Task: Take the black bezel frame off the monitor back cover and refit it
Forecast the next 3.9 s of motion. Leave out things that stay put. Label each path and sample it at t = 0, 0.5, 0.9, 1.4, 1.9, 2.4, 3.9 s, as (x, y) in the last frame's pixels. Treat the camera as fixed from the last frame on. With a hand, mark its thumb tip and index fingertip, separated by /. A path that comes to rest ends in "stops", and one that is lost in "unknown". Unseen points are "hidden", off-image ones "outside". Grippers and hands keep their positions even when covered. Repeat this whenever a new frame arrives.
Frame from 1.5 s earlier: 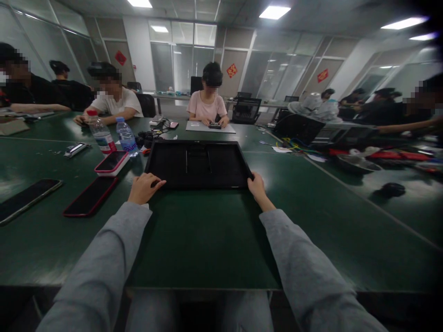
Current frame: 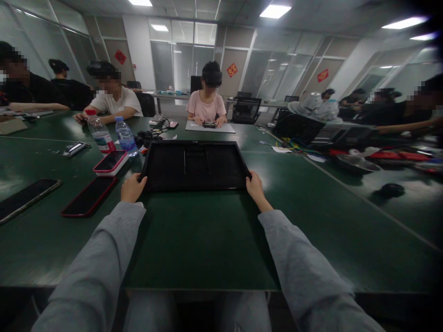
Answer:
left hand: (147, 177)/(142, 175) (147, 177)/(141, 175) (147, 178)/(142, 175) (147, 178)/(141, 174) (151, 177)/(143, 169) (174, 177)/(169, 168) (148, 175)/(143, 169)
right hand: (246, 176)/(245, 170) (247, 176)/(246, 169) (247, 175)/(247, 169) (248, 174)/(247, 169) (248, 175)/(248, 169) (226, 174)/(227, 162) (248, 174)/(250, 168)

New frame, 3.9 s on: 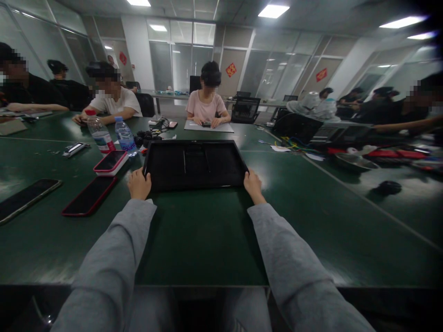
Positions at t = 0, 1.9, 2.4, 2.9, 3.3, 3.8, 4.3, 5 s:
black monitor bezel frame: (195, 163) (294, 166) (331, 175) (315, 145) (235, 139) (191, 148) (194, 165) (194, 168)
black monitor back cover: (195, 165) (295, 170) (331, 179) stops
left hand: (148, 174)/(143, 168) (137, 175)/(135, 171) (137, 175)/(136, 171) (137, 175)/(136, 171) (135, 169)/(132, 166) (135, 169)/(136, 168) (145, 178)/(144, 178) (146, 180)/(143, 179)
right hand: (248, 173)/(249, 167) (319, 196)/(350, 191) (350, 191)/(373, 176) (317, 184)/(346, 172) (273, 173)/(287, 157) (242, 172)/(245, 163) (244, 177)/(243, 174) (246, 179)/(246, 176)

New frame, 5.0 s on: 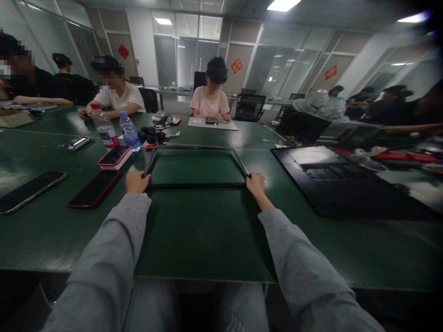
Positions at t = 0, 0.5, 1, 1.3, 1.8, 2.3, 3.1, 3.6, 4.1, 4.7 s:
black monitor bezel frame: (197, 165) (197, 167) (197, 168) (197, 168) (197, 168) (199, 139) (202, 145) stops
left hand: (149, 175)/(146, 175) (149, 175)/(146, 173) (149, 175)/(145, 172) (149, 175)/(146, 172) (149, 174)/(147, 174) (143, 163)/(136, 155) (145, 165)/(137, 158) (147, 167)/(138, 157) (148, 172)/(138, 155) (148, 170)/(137, 154)
right hand: (249, 177)/(249, 174) (249, 178)/(249, 173) (248, 178)/(248, 174) (248, 177)/(249, 174) (248, 177)/(248, 174) (259, 168)/(262, 158) (256, 169)/(257, 164) (253, 170)/(257, 164) (249, 173)/(253, 167) (251, 173)/(252, 167)

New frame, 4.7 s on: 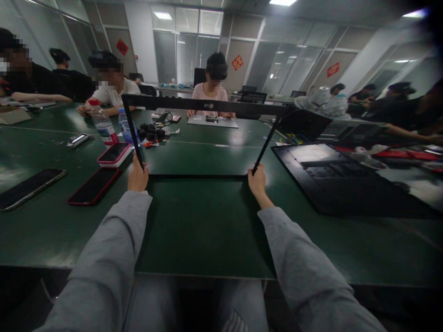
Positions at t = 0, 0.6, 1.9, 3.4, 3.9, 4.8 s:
black monitor bezel frame: (201, 140) (197, 159) (197, 166) (200, 142) (197, 159) (197, 166)
left hand: (147, 168)/(136, 151) (148, 171)/(146, 167) (149, 173)/(149, 170) (146, 164)/(140, 153) (147, 168)/(144, 161) (151, 166)/(148, 169)
right hand: (251, 170)/(253, 165) (250, 172)/(249, 167) (249, 175)/(247, 172) (252, 167)/(252, 164) (250, 171)/(249, 168) (248, 175)/(248, 171)

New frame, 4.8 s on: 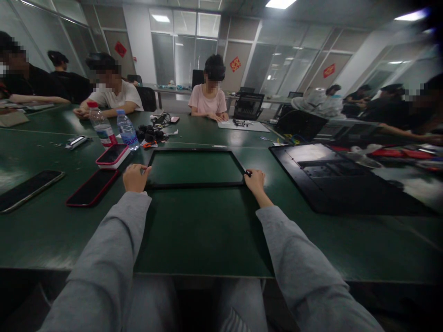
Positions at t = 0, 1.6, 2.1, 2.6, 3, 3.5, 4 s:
black monitor bezel frame: (195, 167) (194, 166) (198, 160) (206, 145) (199, 148) (197, 155) (195, 159)
black monitor back cover: (333, 176) hidden hidden hidden (196, 160) stops
left hand: (149, 167)/(147, 170) (168, 185)/(161, 182) (166, 179)/(159, 178) (162, 175)/(156, 172) (164, 175)/(157, 172) (162, 178)/(156, 174) (163, 179)/(159, 175)

